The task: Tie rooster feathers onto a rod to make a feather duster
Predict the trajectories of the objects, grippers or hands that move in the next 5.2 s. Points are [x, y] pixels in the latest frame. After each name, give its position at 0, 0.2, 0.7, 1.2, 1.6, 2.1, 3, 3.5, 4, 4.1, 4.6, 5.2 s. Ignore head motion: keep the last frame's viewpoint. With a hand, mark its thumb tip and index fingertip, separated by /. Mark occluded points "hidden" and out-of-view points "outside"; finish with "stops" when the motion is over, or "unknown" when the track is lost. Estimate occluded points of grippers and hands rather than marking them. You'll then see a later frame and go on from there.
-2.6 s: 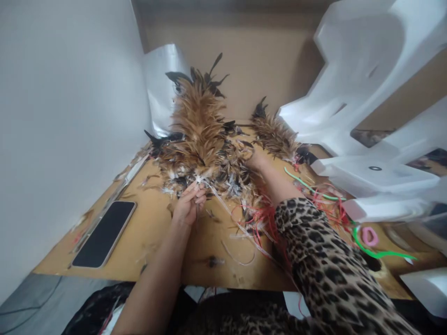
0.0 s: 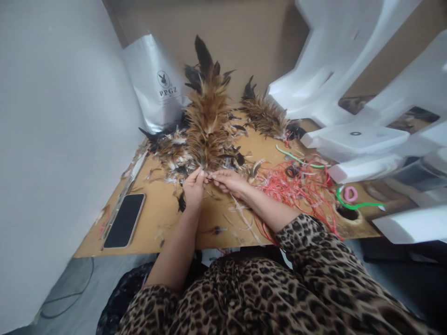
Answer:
brown and black feather duster: [208, 112] [209, 113] [241, 129] [243, 146] [208, 148] [194, 100] [184, 117] [197, 120] [202, 116] [203, 111] [195, 99] [176, 109]
long white binding string: [242, 213] [243, 216] [247, 210] [246, 187] hidden hidden [234, 229] [232, 225] [230, 224] [229, 224] [227, 223] [228, 193]
left hand: [204, 171]/[203, 165] [204, 172]/[203, 166] [209, 183]/[208, 174] [188, 185]/[190, 175] [136, 205]/[138, 197] [195, 180]/[194, 180] [197, 186]/[194, 186] [200, 186]/[196, 180] [199, 188]/[196, 180] [199, 188]/[196, 181] [202, 188]/[201, 181] [193, 181]/[192, 181]
right hand: [210, 175]/[209, 178] [210, 178]/[210, 185] [215, 176]/[216, 183] [207, 153]/[212, 159] [255, 145]/[255, 147] [200, 176]/[197, 177] [195, 184]/[197, 189] [199, 183]/[201, 186] [195, 185]/[202, 187] [193, 185]/[201, 187] [199, 185]/[205, 188] [213, 175]/[217, 181]

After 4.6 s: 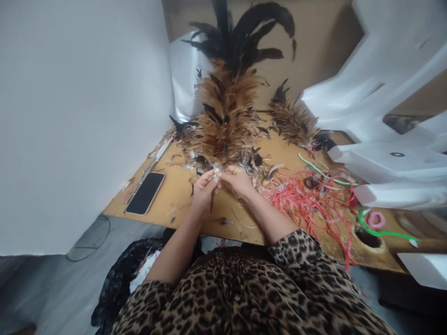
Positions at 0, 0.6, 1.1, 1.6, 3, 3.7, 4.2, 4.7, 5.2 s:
brown and black feather duster: [230, 93] [210, 100] [200, 105] [201, 116] [202, 126] [209, 128] [209, 137] [211, 123] [207, 123]
long white binding string: [236, 214] [242, 187] [242, 194] [238, 201] stops
left hand: [219, 177]/[219, 171] [212, 169]/[210, 169] [207, 170]/[204, 171] [206, 170]/[204, 171] [209, 170]/[207, 172] [210, 170]/[211, 172] [211, 172]/[209, 174] [214, 166]/[212, 168] [210, 166]/[210, 167]
right hand: [217, 173]/[222, 178] [230, 168]/[233, 175] [254, 160]/[254, 162] [257, 158]/[257, 159] [262, 155]/[267, 156] [247, 160]/[255, 162] [248, 162]/[254, 165] [267, 152]/[272, 141] [244, 159]/[245, 162]

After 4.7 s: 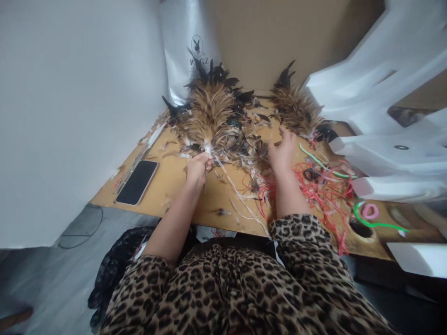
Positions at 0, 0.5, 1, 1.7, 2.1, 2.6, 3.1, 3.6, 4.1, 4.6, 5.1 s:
brown and black feather duster: [210, 105] [205, 105] [202, 105] [200, 110] [213, 104] [215, 105] [215, 108] [204, 111] [210, 106] [199, 108] [205, 106]
long white binding string: [239, 195] [237, 194] [233, 193] [232, 199] [232, 197] stops
small dark feather tuft: hidden hidden [236, 141] [240, 132] [227, 133] [218, 141] [219, 142] [225, 141] [211, 142] [211, 145] [210, 138]
right hand: [269, 141]/[275, 130] [244, 148]/[245, 152] [231, 146]/[236, 152] [235, 139]/[244, 144] [223, 142]/[229, 145] [218, 141]/[224, 146] [219, 140]/[226, 142] [232, 134]/[236, 138] [209, 151]/[213, 153] stops

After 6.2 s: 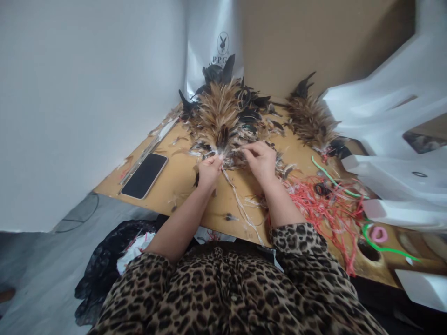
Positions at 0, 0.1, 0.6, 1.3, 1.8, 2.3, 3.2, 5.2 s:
brown and black feather duster: [219, 108] [220, 108] [220, 108] [220, 105] [229, 106] [237, 107] [232, 105] [256, 99]
slender dark feather: [237, 151] [239, 142] [222, 148] [219, 144] [227, 145] [237, 144] [231, 147] hidden
left hand: [225, 154]/[224, 161] [226, 154]/[224, 161] [224, 154]/[222, 163] [226, 155]/[223, 160] [230, 157]/[225, 166] stops
right hand: [244, 149]/[240, 150] [246, 147]/[241, 145] [226, 161]/[221, 158] [228, 159]/[221, 155] [230, 157]/[229, 157] [242, 139]/[243, 142] [233, 163]/[228, 162] [232, 152]/[237, 161]

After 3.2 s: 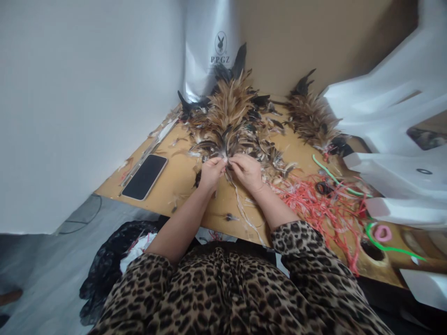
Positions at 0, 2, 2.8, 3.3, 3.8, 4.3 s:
brown and black feather duster: [230, 105] [254, 99] [247, 92] [252, 97] [242, 87] [252, 100]
long white binding string: [240, 206] [241, 205] [240, 205] [240, 205] [240, 206] [256, 203]
left hand: [230, 158]/[225, 166] [230, 158]/[227, 158] [229, 158]/[225, 158] [231, 160]/[228, 160] [227, 157]/[222, 158] [228, 161]/[225, 159]
right hand: [232, 163]/[227, 162] [231, 153]/[236, 161] [230, 157]/[234, 162] [229, 155]/[234, 158] [226, 163]/[227, 164] [235, 160]/[234, 164]

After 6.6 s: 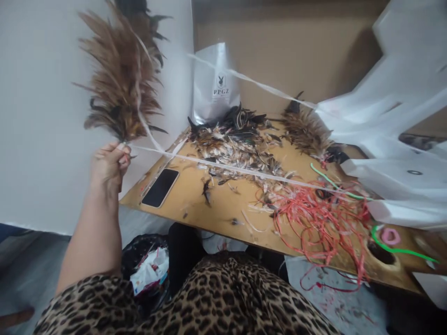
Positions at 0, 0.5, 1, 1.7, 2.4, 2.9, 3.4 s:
brown and black feather duster: [122, 65] [125, 55] [242, 91] [240, 125] [237, 128] [246, 114] [243, 114]
long white binding string: [251, 173] [248, 226] [234, 218] [251, 216] [250, 219] [253, 220] [248, 219]
left hand: [130, 146]/[124, 150] [134, 137]/[129, 140] [222, 172]/[215, 174] [231, 176]/[227, 181] [228, 182]/[223, 180] [232, 184]/[230, 176] [229, 183]/[227, 176]

